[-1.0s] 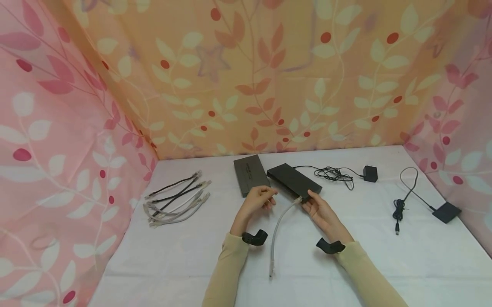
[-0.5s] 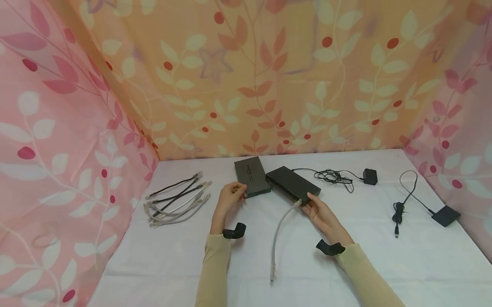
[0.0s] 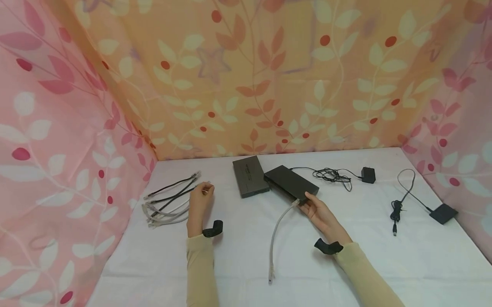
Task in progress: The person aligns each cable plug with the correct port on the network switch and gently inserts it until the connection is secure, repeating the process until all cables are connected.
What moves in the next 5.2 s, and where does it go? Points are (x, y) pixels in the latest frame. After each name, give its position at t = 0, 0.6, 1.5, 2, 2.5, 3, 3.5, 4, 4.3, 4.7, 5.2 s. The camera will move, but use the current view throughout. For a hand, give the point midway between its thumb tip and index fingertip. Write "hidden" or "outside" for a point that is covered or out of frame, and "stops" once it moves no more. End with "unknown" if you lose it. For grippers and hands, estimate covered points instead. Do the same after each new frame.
gray ethernet cable: (181, 219) (177, 220) (175, 218) (178, 219) (187, 224) (196, 227) (210, 225) (222, 225) (228, 224) (236, 224) (243, 222)
left hand: (211, 188) (202, 197) (198, 188) (204, 184) (218, 185) (236, 188) (247, 187) (261, 191) (268, 195) (278, 203) (284, 205)

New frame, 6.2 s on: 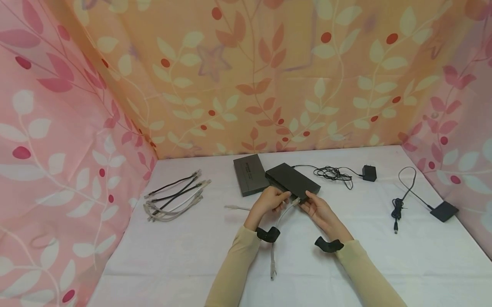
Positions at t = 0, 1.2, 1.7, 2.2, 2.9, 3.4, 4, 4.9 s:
left hand: (288, 201) (291, 202) (288, 201) (270, 192) (238, 182) (216, 188) (198, 197) (194, 197)

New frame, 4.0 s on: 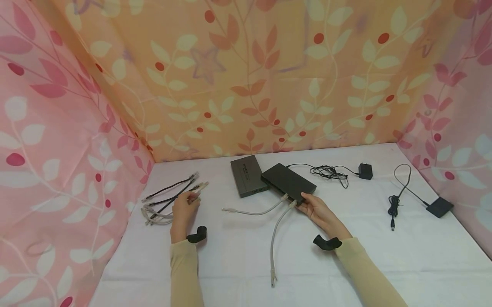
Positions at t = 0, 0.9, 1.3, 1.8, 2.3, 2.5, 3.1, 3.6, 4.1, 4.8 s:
gray ethernet cable: (168, 220) (167, 220) (167, 220) (168, 218) (177, 215) (185, 211) (194, 210) (207, 202) (207, 203) (218, 211)
left hand: (196, 199) (192, 199) (190, 195) (192, 188) (204, 185) (210, 184) (219, 180) (237, 185) (239, 186) (252, 188)

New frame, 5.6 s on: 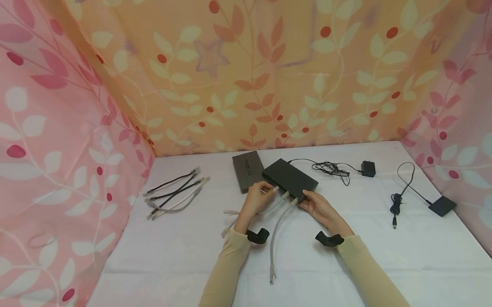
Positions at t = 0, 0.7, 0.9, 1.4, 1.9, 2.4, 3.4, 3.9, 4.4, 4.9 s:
gray ethernet cable: (236, 221) (236, 227) (236, 227) (237, 228) (237, 229) (237, 229) (240, 227) (253, 217) stops
left hand: (274, 191) (278, 192) (278, 192) (279, 192) (278, 191) (278, 192) (279, 190) (268, 186) (247, 180) (226, 179)

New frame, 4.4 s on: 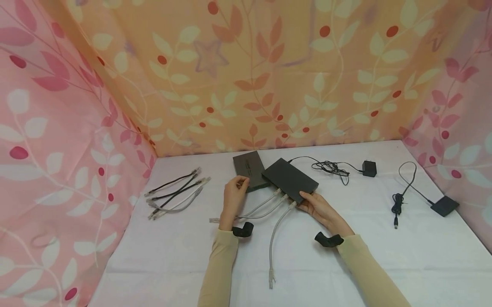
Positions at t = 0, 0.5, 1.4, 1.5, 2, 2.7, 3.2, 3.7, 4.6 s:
gray ethernet cable: (176, 210) (176, 210) (176, 210) (176, 210) (175, 211) (177, 212) (177, 211) (176, 208) (194, 200)
left hand: (247, 181) (226, 179) (200, 187) (198, 188) (195, 193) (197, 192) (197, 188) (197, 185) (221, 180)

